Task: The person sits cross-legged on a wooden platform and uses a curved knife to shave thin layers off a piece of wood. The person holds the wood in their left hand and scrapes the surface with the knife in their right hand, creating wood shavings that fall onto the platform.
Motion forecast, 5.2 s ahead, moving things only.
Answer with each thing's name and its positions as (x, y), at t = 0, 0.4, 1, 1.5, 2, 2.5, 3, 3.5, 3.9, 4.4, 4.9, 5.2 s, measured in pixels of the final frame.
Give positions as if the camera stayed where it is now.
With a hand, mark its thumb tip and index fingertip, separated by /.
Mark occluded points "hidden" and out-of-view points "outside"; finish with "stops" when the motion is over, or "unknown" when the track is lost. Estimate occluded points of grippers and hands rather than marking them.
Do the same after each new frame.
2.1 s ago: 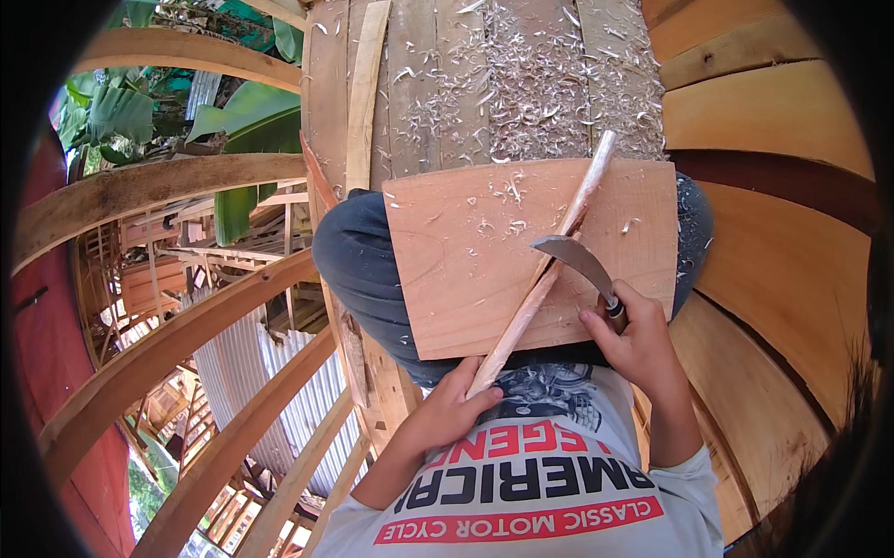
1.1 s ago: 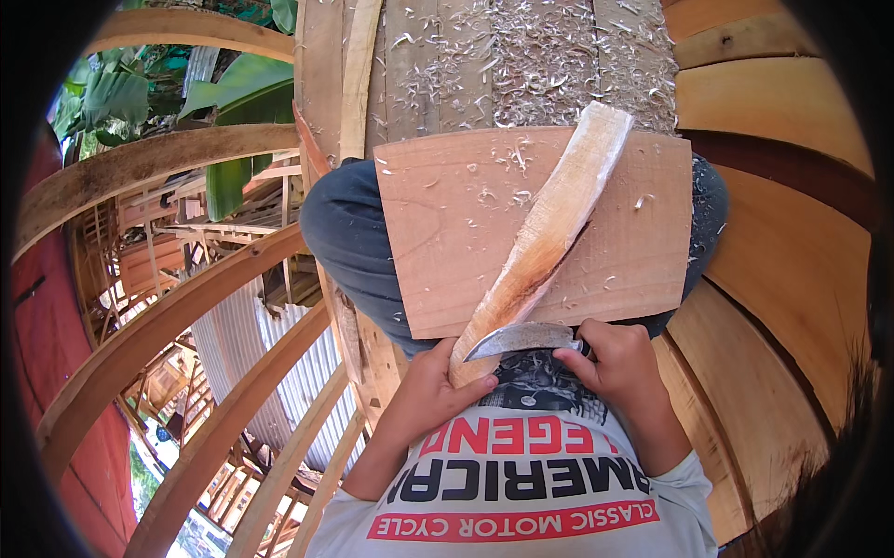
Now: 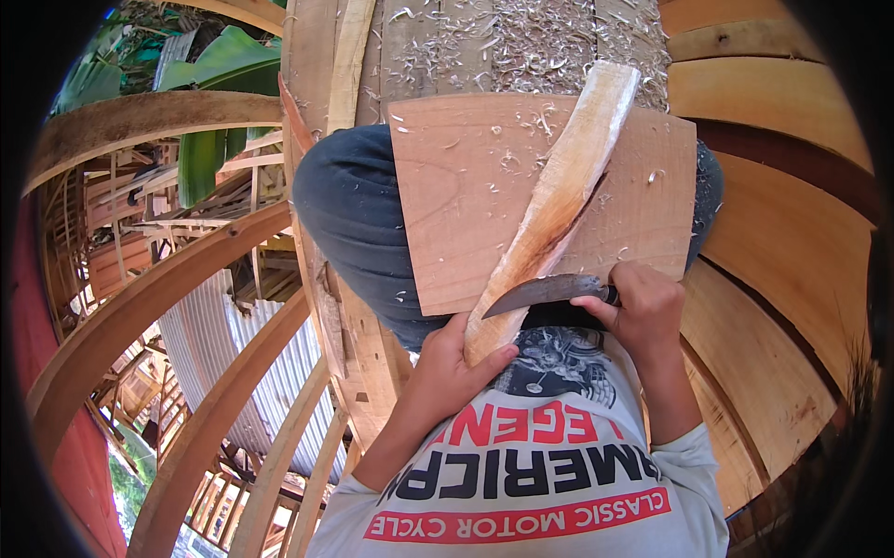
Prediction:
long pale piece of wood: (553, 206) (553, 206) (550, 204) (540, 204) (534, 202) (545, 201) (508, 149) (616, 143) (622, 145) (609, 181) (486, 231) (490, 255)
curved knife: (563, 287) (570, 281) (581, 263) (747, 187) (589, 214) (590, 222) (640, 145) (734, 134) (768, 164) (756, 162) (644, 181) (567, 229)
left hand: (515, 350)/(487, 309) (515, 349)/(487, 310) (512, 345)/(489, 314) (499, 345)/(483, 317) (506, 354)/(484, 322) (499, 351)/(487, 331) (466, 381)/(463, 350) (534, 336)/(515, 291) (531, 274)/(491, 230) (543, 277)/(502, 230) (459, 363)/(414, 339) (473, 377)/(418, 359)
right hand: (571, 301)/(625, 298) (577, 295)/(630, 294) (589, 278)/(643, 280) (725, 207)/(733, 238) (631, 221)/(662, 237) (604, 244)/(636, 257) (631, 174)/(631, 205) (697, 169)/(681, 198) (717, 190)/(714, 207) (684, 195)/(691, 201) (636, 209)/(648, 229) (588, 249)/(618, 255)

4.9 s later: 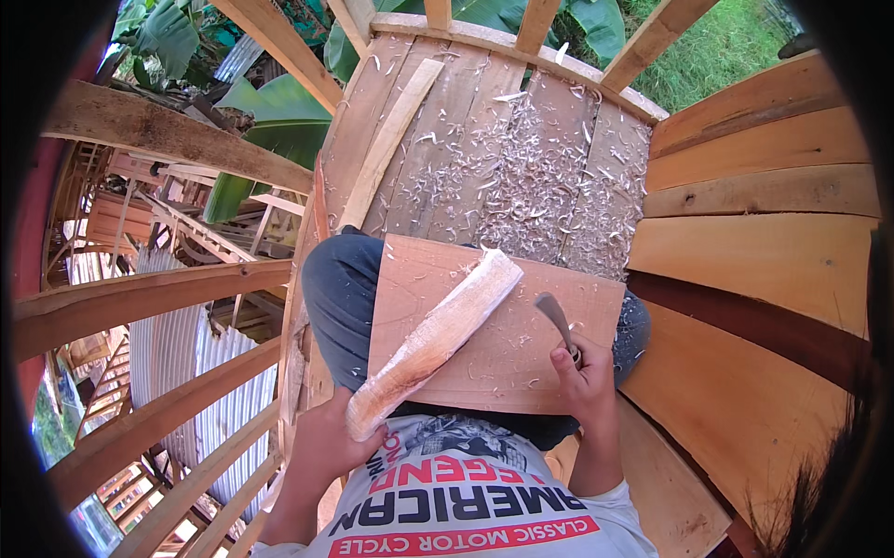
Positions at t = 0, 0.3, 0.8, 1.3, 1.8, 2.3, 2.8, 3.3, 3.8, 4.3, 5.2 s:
long pale piece of wood: (433, 342) (433, 360) (443, 366) (444, 358) (449, 376) (450, 379) (442, 369) (445, 374) (441, 370) (448, 370) (448, 368)
curved knife: (562, 326) (495, 353) (507, 349) (515, 325) (502, 353) (655, 259) (501, 358) (639, 267) (502, 339) (626, 286) (584, 248)
left hand: (387, 432)/(358, 405) (396, 448)/(357, 422) (397, 448)/(364, 430) (403, 448)/(370, 427) (399, 450)/(369, 432) (396, 453)/(368, 432) (397, 454)/(384, 423) stops
right hand: (547, 348)/(559, 364) (505, 371)/(533, 380) (511, 363)/(552, 365) (533, 323)/(577, 334) (512, 366)/(554, 373) (627, 282)/(644, 314) (501, 371)/(552, 373) (611, 295)/(628, 331) (503, 354)/(555, 359) (611, 308)/(635, 328) (590, 275)/(619, 300)

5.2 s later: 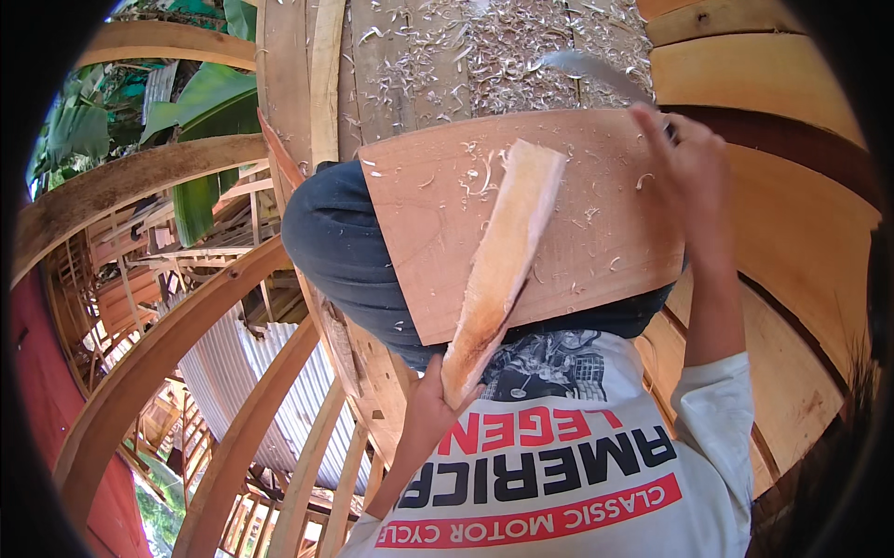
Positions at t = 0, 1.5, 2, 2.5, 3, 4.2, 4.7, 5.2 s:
long pale piece of wood: (500, 272) (487, 283) (493, 275) (482, 265) (491, 272) (537, 220) (576, 236) (520, 207)
curved knife: (617, 84) (555, 230) (676, 85) (542, 214) (597, 162) (645, 156) (660, 150) (614, 181)
left hand: (483, 387)/(455, 362) (461, 393)/(466, 382) (458, 391)/(468, 375) (466, 383)/(465, 380) (461, 382)/(465, 357) (522, 337)/(467, 305) (572, 286)/(523, 219) (556, 235)/(508, 165)
right hand: (639, 113)/(677, 140) (567, 251)/(625, 231) (658, 124)/(686, 161) (558, 230)/(614, 219) (620, 177)/(649, 194) (608, 205)/(608, 203) (606, 207)/(610, 208) (627, 205)/(636, 224)

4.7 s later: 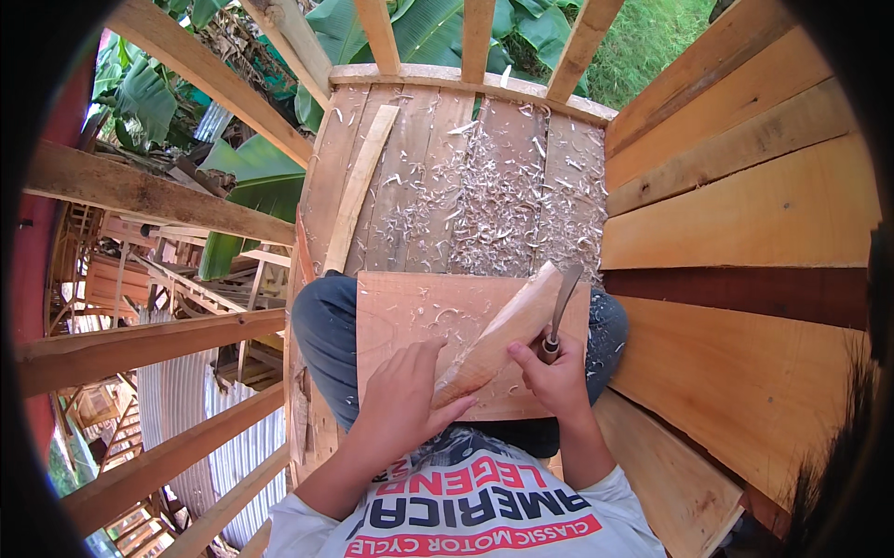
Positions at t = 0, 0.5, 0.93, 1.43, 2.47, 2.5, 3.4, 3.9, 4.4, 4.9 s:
long pale piece of wood: (479, 363) (450, 339) (451, 345) (446, 346) (450, 338) (451, 337) (450, 339) stops
curved knife: (560, 307) (526, 330) (522, 324) (510, 323) (572, 277) (539, 305) (518, 308) (520, 293) (567, 251) (520, 305)
left hand: (472, 396)/(444, 345) (472, 363)/(447, 309) (462, 371)/(450, 317) (449, 375)/(435, 333) (452, 370)/(438, 333) stops
right hand: (509, 346)/(514, 348) (529, 347)/(542, 363) (530, 341)/(560, 359) (515, 336)/(553, 350) (564, 298)/(593, 323) (549, 310)/(581, 332) (536, 320)/(563, 337) (530, 309)/(563, 325) (572, 275)/(591, 301) (531, 324)/(551, 333)

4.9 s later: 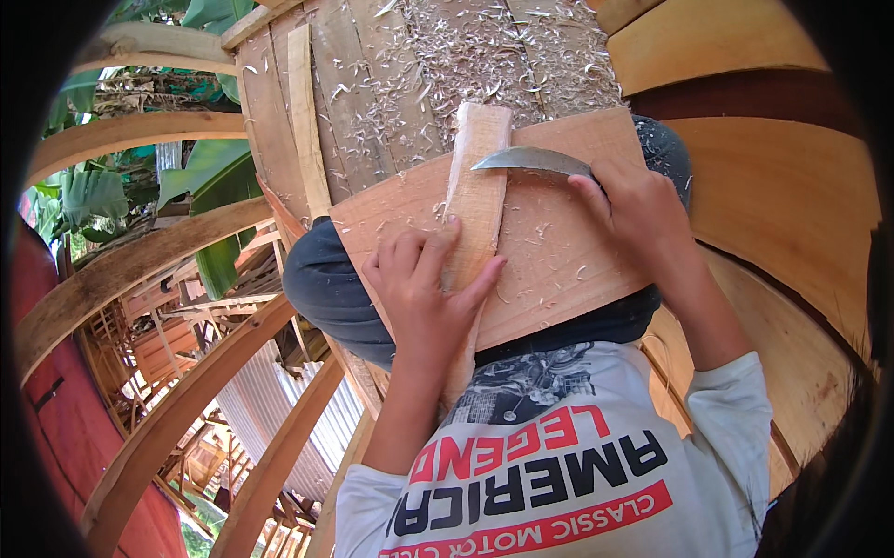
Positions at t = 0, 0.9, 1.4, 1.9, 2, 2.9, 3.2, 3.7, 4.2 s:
long pale piece of wood: (472, 244) (471, 237) (470, 245) (470, 238) (475, 240) (475, 236) (478, 243) (454, 253) (424, 283)
curved knife: (549, 162) (540, 145) (537, 132) (553, 127) (539, 156) (584, 83) (548, 131) (563, 150) (510, 225)
left hand: (493, 267)/(458, 229) (491, 266)/(456, 225) (491, 257)/(455, 221) (491, 262)/(455, 224) (493, 265)/(457, 226) (492, 265)/(456, 222) (482, 340)/(435, 281) (453, 383)/(419, 342) (446, 400)/(414, 382)
right hand: (573, 182)/(601, 185) (561, 158)/(602, 164) (557, 145)/(596, 149) (582, 135)/(617, 151) (563, 167)/(603, 177) (603, 98)/(628, 126) (572, 155)/(594, 162) (585, 174)/(600, 191) (528, 242)/(570, 244)

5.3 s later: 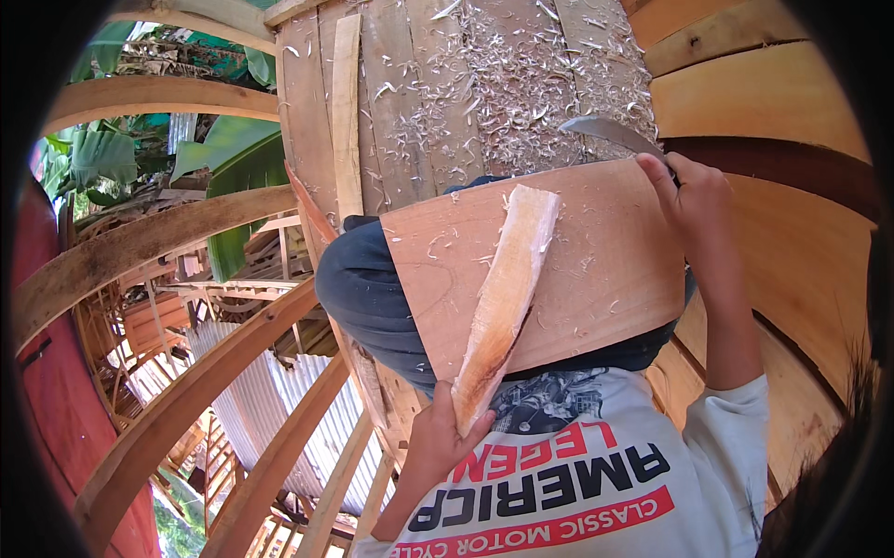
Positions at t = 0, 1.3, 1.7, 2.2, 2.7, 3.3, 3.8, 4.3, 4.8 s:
long pale piece of wood: (503, 304) (510, 320) (505, 316) (506, 306) (517, 316) (527, 315) (504, 307) (493, 224) (674, 149)
curved knife: (626, 137) (674, 170) (575, 243) (597, 205) (571, 251) (623, 129) (645, 171) (619, 141) (620, 157)
left hand: (492, 414)/(457, 391) (497, 424)/(460, 409) (497, 421)/(460, 400) (501, 416)/(461, 398) (502, 421)/(464, 398) (505, 423)/(468, 402) (496, 427)/(476, 393) (512, 418)/(513, 373) (644, 329)/(626, 282)
right hand: (631, 168)/(664, 191) (674, 198)/(694, 222) (585, 261)/(630, 258) (609, 218)/(650, 222) (583, 270)/(628, 271) (657, 165)/(687, 178) (630, 206)/(646, 219) (601, 194)/(607, 202) (599, 181)/(606, 187)

